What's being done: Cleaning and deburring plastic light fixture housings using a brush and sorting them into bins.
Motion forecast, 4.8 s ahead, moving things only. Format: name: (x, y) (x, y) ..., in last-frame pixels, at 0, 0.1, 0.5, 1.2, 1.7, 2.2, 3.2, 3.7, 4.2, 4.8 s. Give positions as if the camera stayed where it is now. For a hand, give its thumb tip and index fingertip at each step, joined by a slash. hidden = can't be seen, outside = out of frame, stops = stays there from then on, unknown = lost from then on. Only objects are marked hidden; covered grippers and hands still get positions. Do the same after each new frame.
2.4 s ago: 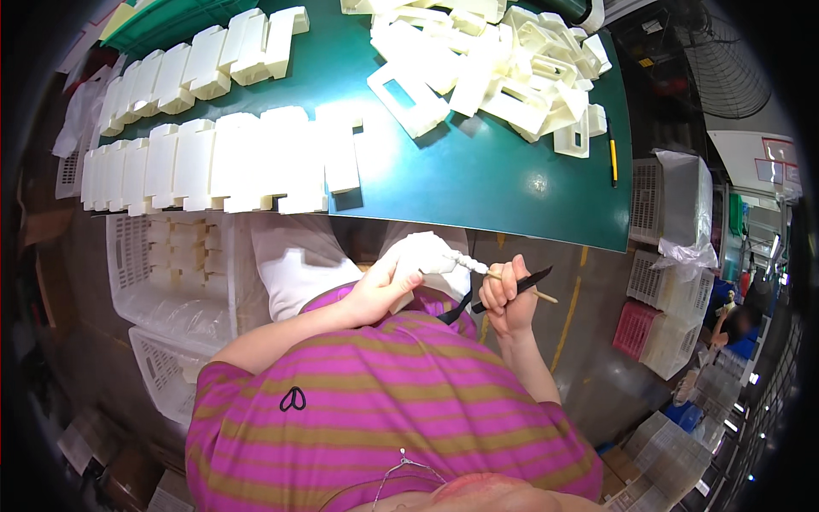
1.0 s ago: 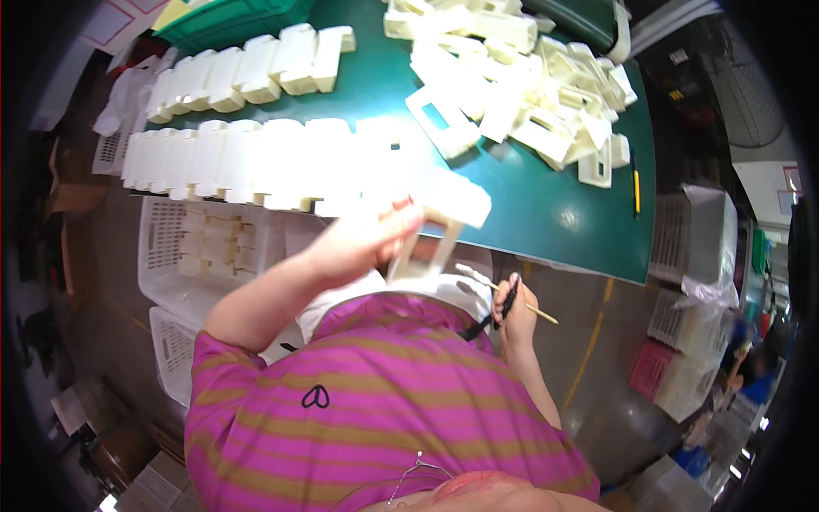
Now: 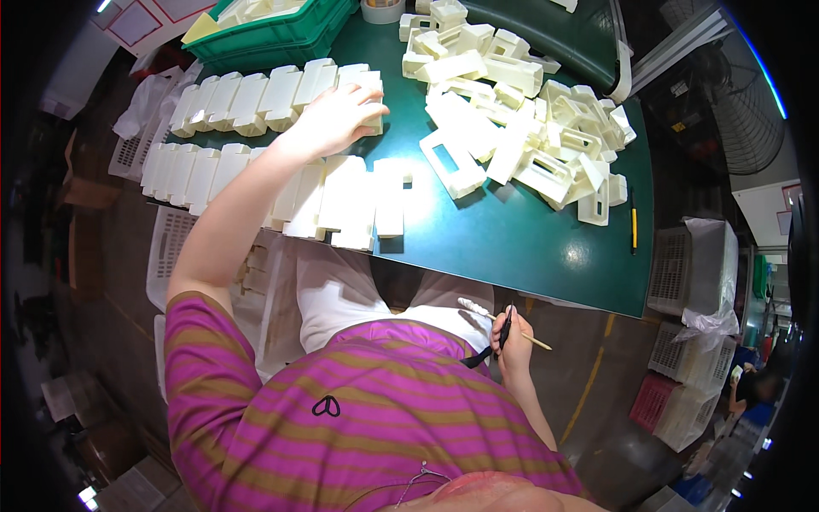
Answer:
wooden stick with white swab tip: (504, 324) (504, 324) (501, 327) (515, 339) (502, 343) (498, 342) (513, 351) (517, 352) (524, 323) (468, 165)
black deburring knife: (505, 332) (504, 332) (502, 334) (504, 339) (490, 327) (483, 323) (513, 368) (517, 374) (527, 336) (446, 135)
white plastic housing: (452, 163) (452, 163) (461, 164) (457, 323) (449, 321) (448, 328) (458, 323) (466, 320) (454, 301) (385, 289)
left hand: (366, 124)/(387, 110) (383, 129)/(406, 110) (461, 153)/(491, 138) (459, 313)/(475, 310) (444, 302)/(463, 309) (449, 322)/(457, 311) (450, 336)/(462, 303) (457, 335)/(469, 294) (441, 286)/(470, 278) (364, 277)/(390, 241)
right hand: (514, 307)/(499, 328) (513, 307)/(498, 328) (512, 309)/(495, 331) (518, 316)/(498, 332) (489, 333)/(489, 330) (483, 331)/(487, 327) (520, 344)/(497, 359) (540, 341)/(515, 360) (551, 326)/(516, 334) (457, 150)/(458, 131)

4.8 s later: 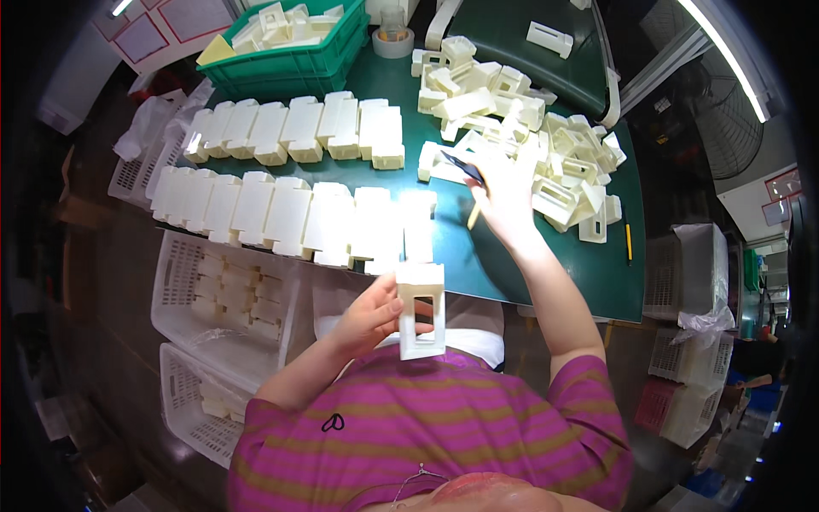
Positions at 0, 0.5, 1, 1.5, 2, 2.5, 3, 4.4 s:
wooden stick with white swab tip: (486, 195) (539, 142) (570, 251) (561, 330) (550, 349) (547, 347) (542, 352) (534, 358)
black deburring knife: (466, 168) (516, 131) (555, 249) (546, 331) (527, 336) (523, 335) (518, 338) hidden
white plastic housing: (421, 310) (479, 274) (445, 247) (442, 241) stops
white plastic housing: (450, 165) (482, 137) (523, 236) (499, 327) (486, 338) (484, 342) (483, 347) (467, 320)
left hand: (404, 298)/(420, 265) (455, 277)/(484, 259) (434, 280)/(464, 253) (499, 320)/(506, 306) (482, 329)/(496, 330) unknown
right hand: (475, 181)/(477, 164) (510, 144)/(517, 134) (540, 249)/(550, 240) (527, 333)/(538, 319) (533, 348)/(534, 326) (525, 348)/(529, 325) (523, 350)/(527, 330) (535, 345)/(518, 351)

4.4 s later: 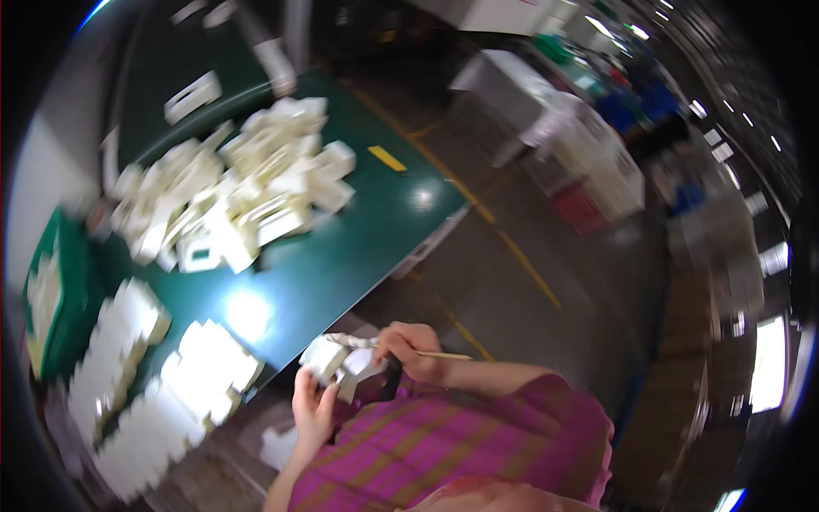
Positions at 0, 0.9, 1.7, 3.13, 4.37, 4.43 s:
wooden stick with white swab tip: (399, 349) (390, 297) (225, 64) (396, 344) (411, 337) (413, 329)
black deburring knife: hidden (393, 306) (221, 70) (371, 347) (432, 341) (431, 336)
white plastic housing: (335, 360) (165, 265) (161, 279) stops
white plastic housing: (192, 97) (192, 97) (200, 105) (358, 374) (349, 359) (349, 358)
left hand: (338, 386)/(322, 360) (158, 252)/(139, 263) (201, 372)/(189, 351) (349, 371)/(357, 344) (360, 378)/(325, 341) (359, 379)/(324, 341)
right hand: (386, 342)/(381, 357) (389, 276)/(383, 298) (215, 91)/(220, 66) (390, 350)/(371, 337) (426, 322)/(429, 357) (422, 306)/(426, 342)

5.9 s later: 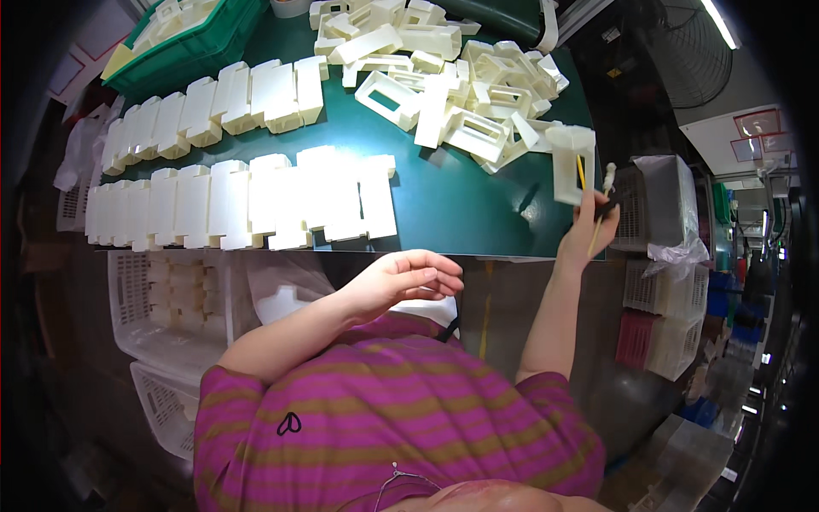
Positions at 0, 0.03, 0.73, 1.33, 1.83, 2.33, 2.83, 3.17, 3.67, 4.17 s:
wooden stick with white swab tip: (600, 212) (597, 222) (493, 318) (482, 320) (482, 321) (499, 328) (491, 330) (498, 302) (499, 315) (490, 286)
black deburring knife: (607, 207) (605, 220) (489, 323) (466, 313) (467, 313) (506, 349) (502, 347) (514, 316) (497, 314) (502, 296)
white plastic housing: (572, 163) (568, 175) (431, 306) (433, 315) (432, 314) (435, 307) (428, 295) (432, 299) (426, 311) (353, 98)
left hand: (439, 284)/(457, 274) (435, 274)/(454, 266) (422, 277)/(450, 274) (438, 305)/(442, 292) (438, 310)/(437, 291) (437, 315)/(443, 285) (434, 316)/(430, 271) (433, 314)/(441, 279) (427, 332)/(436, 284) (362, 89)/(368, 79)
right hand: (585, 193)/(589, 198) (586, 206)/(591, 208) (491, 315)/(478, 309) (467, 320)/(473, 311) (466, 319)/(473, 311) (528, 336)/(488, 343) (518, 321)/(489, 348) (527, 286)/(516, 325) (510, 285)/(497, 315) (515, 269)/(501, 298)

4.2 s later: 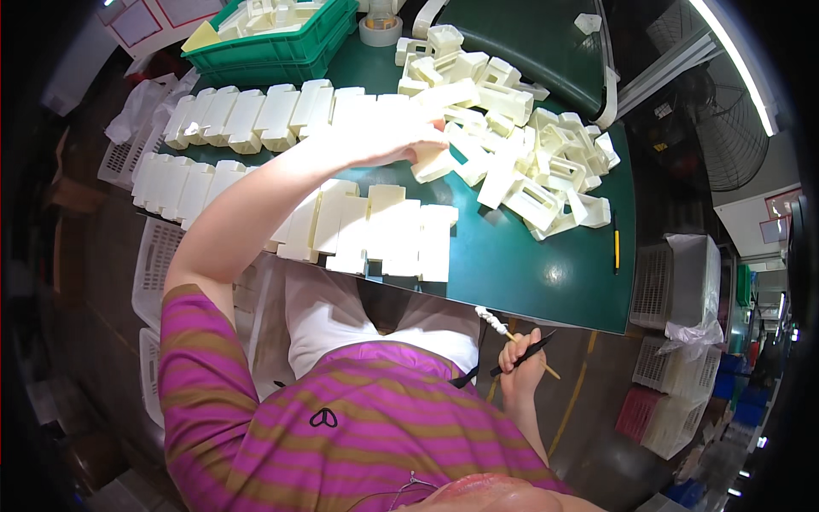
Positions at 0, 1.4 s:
wooden stick with white swab tip: (516, 342) (557, 325)
black deburring knife: (525, 353) (555, 319)
left hand: (439, 141)/(444, 131) (408, 347)/(435, 343)
right hand: (541, 330)/(524, 354) (566, 321)/(538, 323)

